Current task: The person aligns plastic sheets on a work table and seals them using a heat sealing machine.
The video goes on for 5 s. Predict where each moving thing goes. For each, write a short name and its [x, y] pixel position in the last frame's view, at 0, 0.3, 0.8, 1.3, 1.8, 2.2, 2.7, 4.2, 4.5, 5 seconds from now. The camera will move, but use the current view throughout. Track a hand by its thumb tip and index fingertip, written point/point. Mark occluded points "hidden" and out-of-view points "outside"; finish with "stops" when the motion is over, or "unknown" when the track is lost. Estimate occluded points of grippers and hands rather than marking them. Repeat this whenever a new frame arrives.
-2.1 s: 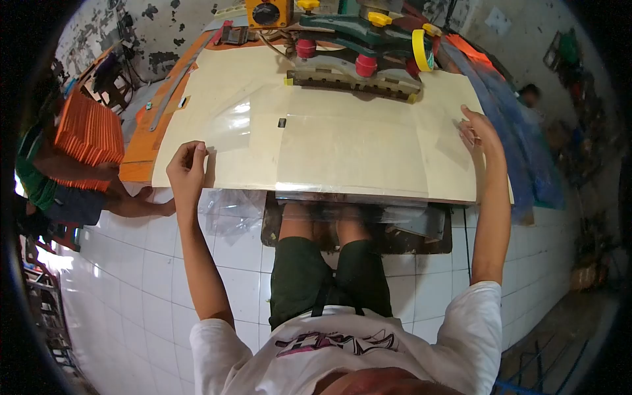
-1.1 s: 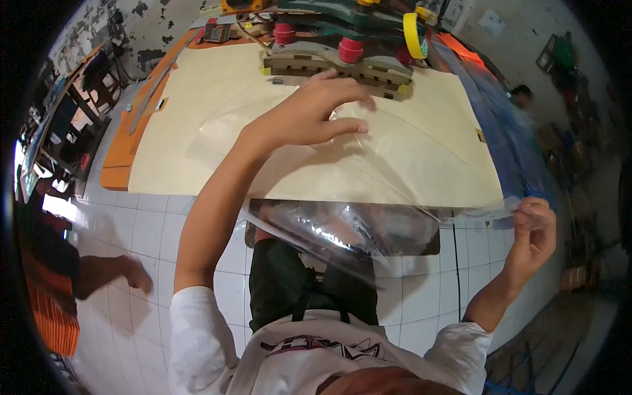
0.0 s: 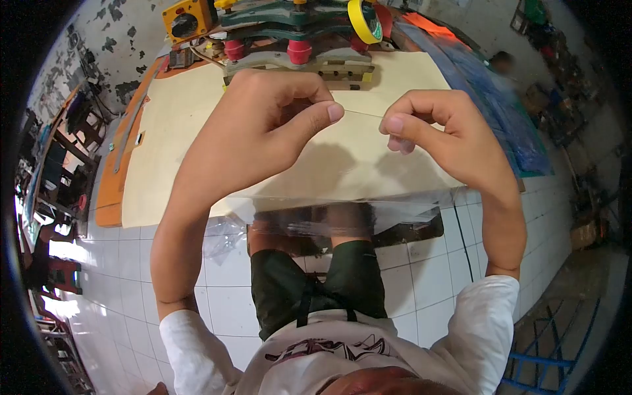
clear plastic sheet with sealed strip: [346, 178] [348, 178] [373, 244] [409, 298] [356, 189] [329, 178] [316, 168] [306, 164] stops
left hand: [333, 113]/[313, 122] [295, 117]/[281, 121] [393, 171]/[387, 153] [435, 228]/[432, 173] [298, 130]/[292, 139] [252, 119]/[259, 128] [219, 132]/[221, 128] [218, 119]/[219, 119] [216, 120]/[221, 116] [137, 159]/[147, 138]
right hand: [389, 122]/[387, 133] [431, 119]/[426, 131] [413, 233]/[402, 224] [471, 222]/[482, 207] [461, 110]/[476, 121] [450, 103]/[455, 109] [415, 113]/[418, 113] [370, 149]/[347, 111] [372, 154]/[359, 135] [371, 153]/[358, 135]

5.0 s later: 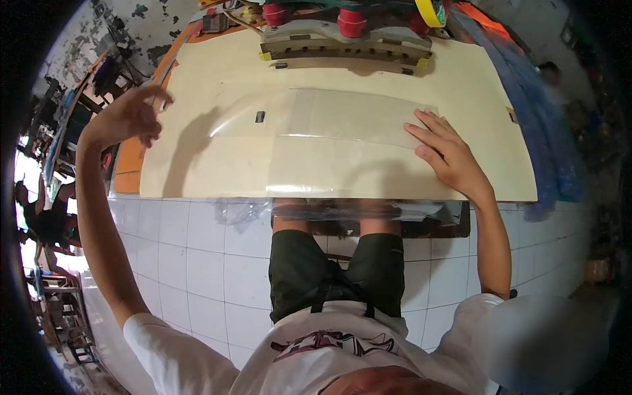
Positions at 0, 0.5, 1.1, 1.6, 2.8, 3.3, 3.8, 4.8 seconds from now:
clear plastic sheet with sealed strip: [351, 150] [369, 179] [344, 146] [367, 141] [529, 93] hidden hidden hidden
left hand: [155, 130]/[168, 107] [424, 148]/[407, 76] [421, 166]/[400, 119] [429, 183]/[418, 133] [415, 158]/[391, 130] [402, 168]/[391, 132] [396, 172]/[388, 141] [402, 172]/[391, 141]
right hand: [421, 149]/[409, 127] [421, 151]/[417, 122] [444, 102]/[435, 97] [432, 110]/[440, 120] [545, 87]/[542, 86] [559, 176]/[569, 177] [563, 170]/[566, 169] [564, 170]/[565, 167]

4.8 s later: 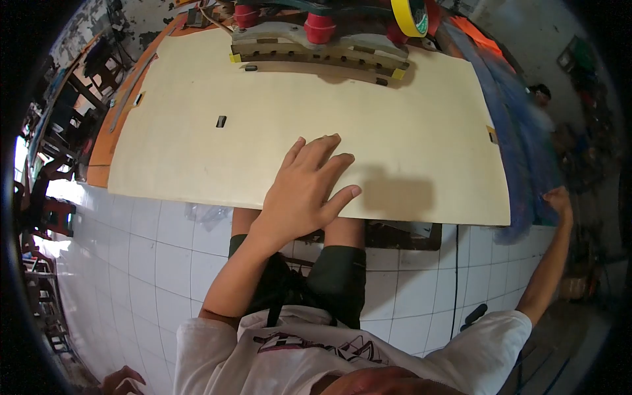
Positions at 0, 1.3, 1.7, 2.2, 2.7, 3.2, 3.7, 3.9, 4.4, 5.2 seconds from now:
clear plastic sheet: hidden [547, 156] [558, 160] [384, 194] [327, 169] [303, 160] [290, 152] [303, 152] [298, 147] [288, 148]
left hand: [355, 192]/[347, 157] [340, 185]/[346, 160] [341, 186]/[346, 160] [315, 262]/[322, 225] [269, 232]/[260, 206] [228, 217]/[214, 196] [204, 196]/[192, 180] [194, 177]/[185, 166] [233, 86]/[245, 79] [232, 90]/[241, 83]
right hand: [543, 194]/[544, 190] [569, 175]/[570, 180] [600, 157]/[599, 152] [354, 263]/[349, 258] [335, 267]/[339, 256] [411, 224]/[418, 214] [397, 215]/[399, 207] [410, 200]/[407, 188] [389, 103]/[385, 100] [380, 104]/[381, 102]

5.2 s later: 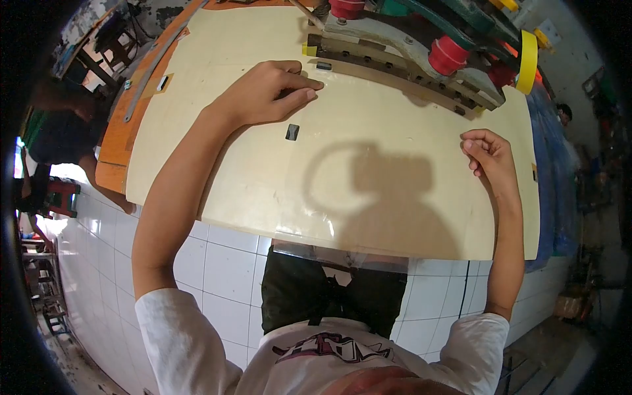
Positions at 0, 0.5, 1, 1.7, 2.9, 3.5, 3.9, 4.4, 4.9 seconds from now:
right hand: [465, 142]/[463, 138] [466, 143]/[464, 139] [467, 141]/[464, 138] [466, 143]/[463, 139] [460, 154]/[469, 132] stops

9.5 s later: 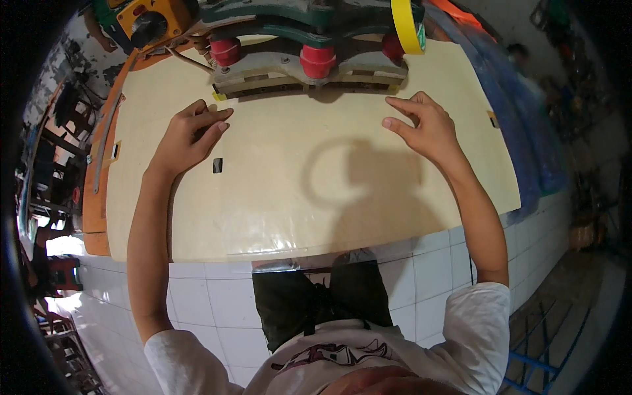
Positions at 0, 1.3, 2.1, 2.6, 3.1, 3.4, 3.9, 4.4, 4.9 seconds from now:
long clear plastic strip: hidden [523, 143] [548, 123] [511, 228] [489, 239] [404, 257] [293, 225] [303, 174] [304, 114]
left hand: [221, 124]/[224, 112] [198, 169]/[196, 143] [198, 165]/[198, 143] [339, 154]/[363, 161] [349, 232]/[359, 198] [171, 169]/[207, 142] [36, 168]/[47, 153] [67, 174]/[73, 172] [121, 134]/[112, 134]

